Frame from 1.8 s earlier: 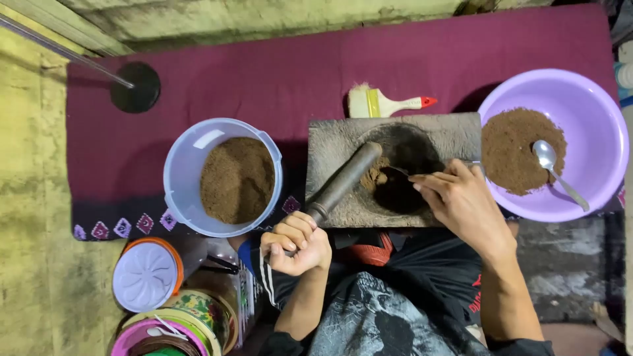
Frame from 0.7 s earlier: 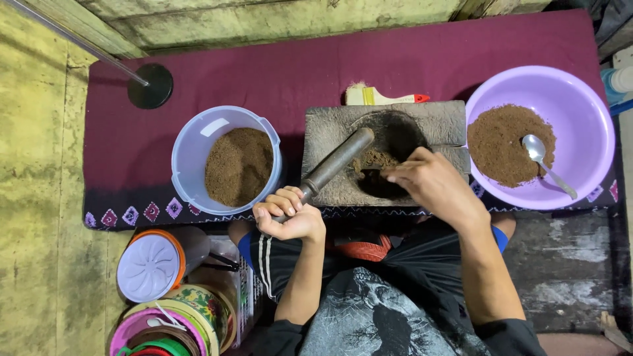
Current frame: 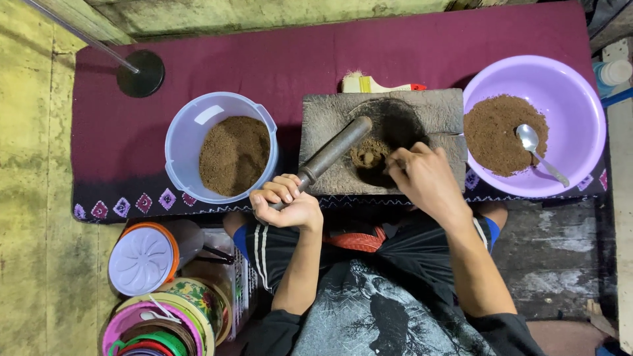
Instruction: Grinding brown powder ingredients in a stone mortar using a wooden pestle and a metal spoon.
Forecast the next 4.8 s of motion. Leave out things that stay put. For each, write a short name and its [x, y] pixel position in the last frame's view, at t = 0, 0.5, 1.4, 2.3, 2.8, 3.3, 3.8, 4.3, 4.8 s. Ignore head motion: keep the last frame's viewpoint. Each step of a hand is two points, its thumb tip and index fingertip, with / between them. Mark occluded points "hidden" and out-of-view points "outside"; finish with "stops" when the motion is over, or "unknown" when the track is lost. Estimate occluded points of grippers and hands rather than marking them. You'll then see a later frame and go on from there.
dark metal spoon: [398, 165] [397, 170] [406, 152] [405, 144] [399, 145] [398, 163] [401, 154] [396, 149] [400, 149]
right hand: [391, 167]/[392, 166] [374, 172]/[382, 171] [388, 153]/[390, 160] [398, 153]/[392, 149] [393, 151]/[386, 152] [393, 172]/[388, 174] [401, 160]/[396, 161] [389, 148]/[382, 150] [401, 151]/[393, 150]

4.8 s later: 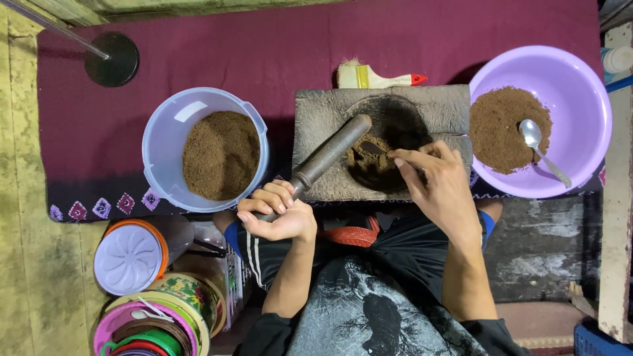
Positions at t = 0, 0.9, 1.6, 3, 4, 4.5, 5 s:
dark metal spoon: [402, 157] [402, 188] [415, 142] [418, 136] [414, 143] [411, 158] [403, 165]
left hand: [240, 216]/[267, 217] [236, 212]/[265, 215] [237, 213]/[267, 214] [230, 229]/[264, 213] stops
right hand: [403, 161]/[394, 159] [403, 191]/[396, 193] [416, 156]/[407, 152] [426, 144]/[418, 153] [409, 145]/[399, 149] [410, 169]/[405, 172] [403, 166]/[396, 169]

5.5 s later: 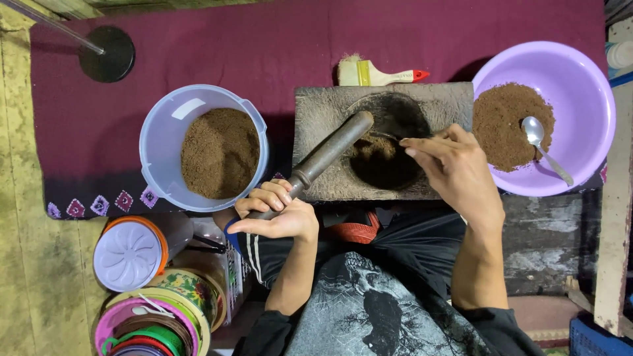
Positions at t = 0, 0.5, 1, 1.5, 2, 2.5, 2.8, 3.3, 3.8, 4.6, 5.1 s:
dark wooden pestle: [312, 165] [312, 165] [313, 166] [314, 166] [314, 167] [313, 165] [312, 165] [313, 164] [311, 165] [312, 165] [331, 157]
dark metal spoon: [411, 143] [401, 151] [402, 166] [404, 156] [417, 159] [431, 142] [403, 173] [411, 154] [409, 162] [420, 161] [440, 157]
left hand: [231, 232]/[264, 213] [230, 231]/[264, 212] [229, 232]/[265, 214] [229, 232]/[264, 213] [230, 231]/[265, 212] [231, 232]/[265, 212] [231, 232]/[264, 213] [230, 231]/[264, 212] [230, 231]/[263, 212] [230, 221]/[263, 213] [266, 169]/[293, 185]
right hand: [412, 153]/[403, 150] [401, 158]/[394, 160] [396, 168]/[399, 181] [399, 160]/[395, 165] [413, 167]/[408, 165] [427, 144]/[422, 142] [399, 175]/[396, 181] [407, 159]/[402, 158] [407, 170]/[405, 176] [410, 160]/[412, 164] [436, 143]/[434, 142]

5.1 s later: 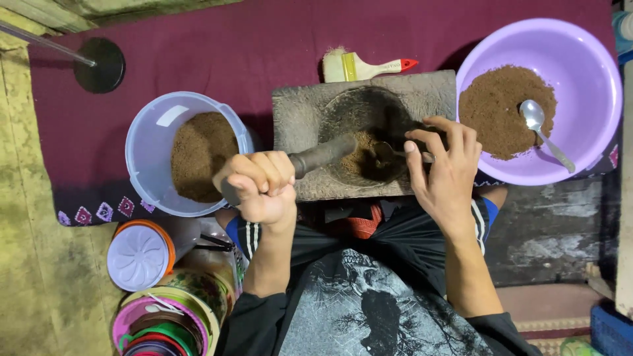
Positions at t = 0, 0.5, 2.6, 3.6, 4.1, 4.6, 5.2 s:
dark wooden pestle: [297, 164] [356, 155] [357, 156] [338, 161] [360, 150] [351, 160] [318, 168]
dark metal spoon: [415, 156] [427, 144] [439, 131] [404, 139] [432, 134] [417, 138] [392, 158]
left hand: [227, 181]/[262, 194] [367, 151]/[354, 180] [372, 154]/[363, 172] [324, 191]/[326, 208] [370, 148]/[357, 173] [373, 177]/[354, 193] [315, 250]/[310, 233]
right hand: [410, 142]/[409, 141] [448, 144]/[430, 157] [449, 128]/[446, 132] [394, 141]/[393, 146] [427, 126]/[426, 129] [412, 142]/[410, 143] [387, 160]/[388, 161]

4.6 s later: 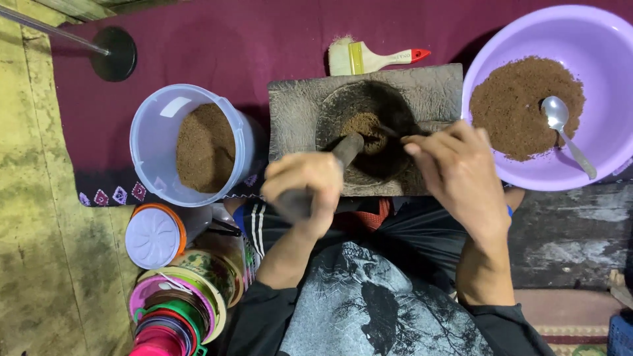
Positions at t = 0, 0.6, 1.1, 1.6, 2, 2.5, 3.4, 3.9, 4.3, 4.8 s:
dark wooden pestle: [331, 167] [290, 177] [318, 151] [326, 153] [296, 163] [286, 172] [269, 200] [269, 190] [275, 175] [300, 168]
dark metal spoon: [413, 141] [388, 160] [383, 179] [435, 146] [400, 144] [394, 144] [390, 141] [388, 149] [385, 155] [420, 130]
left hand: [349, 188]/[336, 199] [272, 264]/[284, 240] [312, 155]/[319, 167] [333, 175]/[335, 186] [278, 228]/[294, 219] [245, 229]/[273, 220] [221, 281]/[260, 251] [221, 274]/[258, 246] [228, 257]/[263, 234] [268, 213]/[277, 207]
right hand: [407, 145]/[406, 146] [382, 163]/[383, 163] [372, 189]/[378, 178] [443, 151]/[448, 152] [396, 149]/[397, 148] [385, 152]/[387, 142] [377, 145]/[378, 143] [379, 153]/[379, 156] [379, 158]/[383, 161] [429, 139]/[425, 132]

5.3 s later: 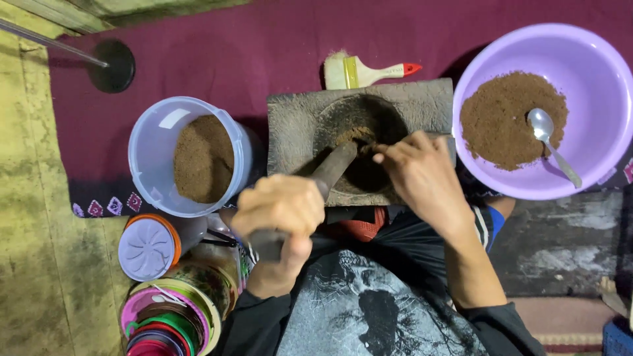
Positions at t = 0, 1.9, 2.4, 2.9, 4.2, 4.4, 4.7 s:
dark wooden pestle: [318, 185] [320, 183] [320, 180] [340, 170] [316, 193] [339, 183] [320, 187]
dark metal spoon: [396, 150] [417, 165] [395, 158] [430, 151] [413, 157] [418, 160] [392, 160]
left hand: [314, 235]/[310, 237] [291, 212]/[286, 206] [317, 188]/[315, 206] [351, 175]/[340, 195] [286, 225]/[283, 241] [343, 187]/[341, 200] [319, 194]/[315, 217]
right hand: [382, 160]/[380, 143] [419, 178]/[419, 171] [375, 166]/[388, 166] [429, 155]/[445, 168] [402, 169]/[402, 158] [414, 161]/[417, 155] [378, 154]/[384, 161]

